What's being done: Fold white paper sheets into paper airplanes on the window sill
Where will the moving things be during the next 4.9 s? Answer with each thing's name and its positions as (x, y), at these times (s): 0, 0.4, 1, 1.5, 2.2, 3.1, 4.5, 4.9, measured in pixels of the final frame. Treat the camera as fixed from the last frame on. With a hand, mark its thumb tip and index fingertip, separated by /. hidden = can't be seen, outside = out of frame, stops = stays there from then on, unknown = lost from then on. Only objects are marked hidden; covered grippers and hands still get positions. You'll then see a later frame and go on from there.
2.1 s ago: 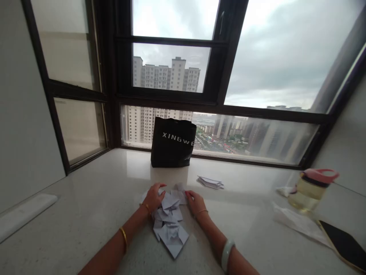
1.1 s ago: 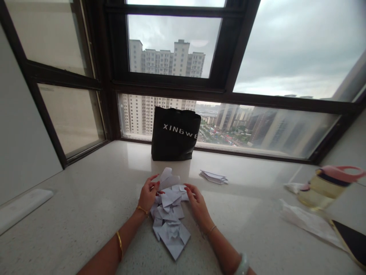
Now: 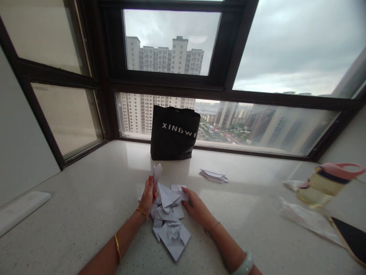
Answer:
white paper airplane: (157, 176) (153, 175) (157, 179) (161, 179) (174, 190) hidden hidden hidden
white paper airplane: (168, 196) (168, 196) (169, 197) (171, 199) (183, 198) (181, 198) (176, 188) (175, 186)
left hand: (153, 179)/(157, 184) (158, 179)/(161, 181) (152, 177)/(159, 194) (157, 180)/(160, 195) (174, 197)/(173, 201) (181, 206)/(181, 210) (172, 191)/(174, 200) (172, 191)/(171, 200)
right hand: (185, 203)/(181, 189) (185, 204)/(180, 190) (180, 202)/(175, 201) (180, 200)/(177, 191) (195, 193)/(189, 183) (192, 193)/(189, 183) (184, 193)/(185, 202) (184, 192)/(185, 208)

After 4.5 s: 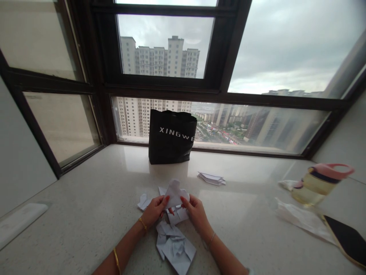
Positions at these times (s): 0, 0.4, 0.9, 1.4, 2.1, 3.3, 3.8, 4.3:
left hand: (171, 197)/(173, 205) (170, 197)/(170, 205) (170, 196)/(169, 205) (170, 196)/(169, 206) (170, 196)/(168, 205) (159, 191)/(171, 204) (160, 192)/(171, 207) (171, 198)/(171, 206)
right hand: (183, 198)/(184, 207) (183, 197)/(184, 212) (182, 193)/(180, 211) (182, 193)/(181, 212) (183, 192)/(181, 210) (184, 195)/(187, 212) (186, 194)/(187, 213) (182, 196)/(185, 214)

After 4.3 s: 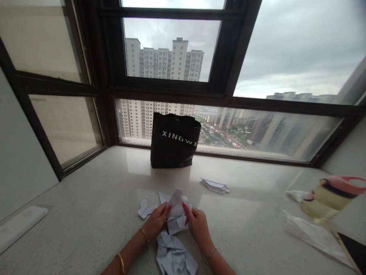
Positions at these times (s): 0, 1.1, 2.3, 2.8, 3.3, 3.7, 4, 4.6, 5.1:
left hand: (172, 206)/(172, 214) (170, 205)/(171, 212) (176, 215)/(173, 210) (171, 208)/(172, 213) (163, 201)/(172, 208) (162, 200)/(171, 206) (165, 202)/(169, 208) stops
right hand: (184, 205)/(187, 224) (187, 204)/(192, 196) (184, 206)/(186, 213) stops

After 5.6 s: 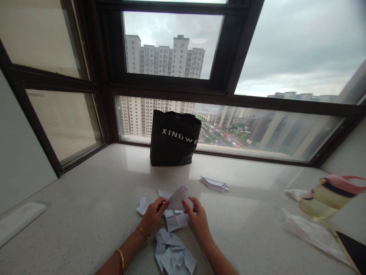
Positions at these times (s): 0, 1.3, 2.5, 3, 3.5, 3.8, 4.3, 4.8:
white paper airplane: (178, 199) (189, 198) (192, 197) (190, 195) stops
white paper airplane: (164, 194) (172, 203) (171, 201) (173, 202) (172, 203) stops
square folded white paper: (176, 220) (176, 220) (182, 207) (183, 206) hidden hidden hidden hidden
left hand: (169, 203)/(169, 208) (163, 209)/(171, 205) (164, 208)/(175, 203) (161, 217)/(175, 211) (162, 206)/(170, 202) (157, 204)/(164, 197) (158, 205)/(164, 200) (161, 202)/(165, 200)
right hand: (184, 203)/(184, 203) (193, 199)/(196, 207) (197, 198)/(193, 199) (194, 196)/(191, 197) stops

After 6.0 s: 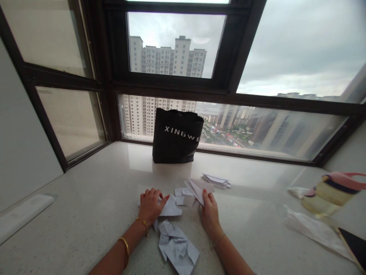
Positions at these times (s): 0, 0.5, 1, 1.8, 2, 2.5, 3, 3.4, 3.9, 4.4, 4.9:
white paper airplane: (198, 190) (195, 193) (192, 194) (182, 199) (183, 199) (180, 196) (179, 198) (180, 198) (186, 205) (218, 193) (220, 193)
white paper airplane: (170, 207) (168, 198) (166, 193) (172, 198) hidden hidden hidden hidden hidden hidden hidden
left hand: (167, 197)/(163, 200) (164, 191)/(162, 194) (161, 187)/(166, 194) (164, 190)/(177, 198) (165, 191)/(178, 199) (167, 191)/(180, 197) (171, 196)/(177, 197) (177, 202)/(180, 198) (179, 209)/(181, 205) (176, 204)/(178, 197) (176, 203)/(178, 198)
right hand: (203, 191)/(201, 191) (199, 194)/(200, 201) (196, 196)/(195, 198) (190, 199)/(189, 198) (191, 199)/(189, 198) (188, 200)/(187, 195) (185, 200)/(185, 196) (184, 201)/(185, 200) (187, 203)/(187, 204) (225, 191)/(224, 193) (230, 188)/(242, 186)

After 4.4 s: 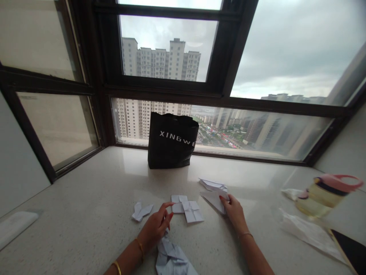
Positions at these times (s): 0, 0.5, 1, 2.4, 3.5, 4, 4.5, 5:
square folded white paper: (193, 212) (193, 212) (188, 210) (184, 212) (193, 205) (182, 200) (178, 205) (177, 203)
square folded white paper: (178, 203) (178, 203) (178, 203) (175, 203) (173, 201) (172, 203) (170, 208) (170, 207)
left hand: (173, 214)/(174, 205) (172, 214)/(175, 207) (163, 204)/(166, 201) (170, 218)/(176, 211) (165, 208)/(159, 191) (169, 212)/(168, 199) (173, 215)/(172, 200) (167, 206)/(167, 196)
right hand: (222, 196)/(221, 198) (227, 193)/(239, 191) (180, 224)/(181, 202) (181, 221)/(174, 209) (200, 206)/(197, 189) (190, 208)/(186, 198) (185, 215)/(177, 217) (180, 215)/(176, 215)

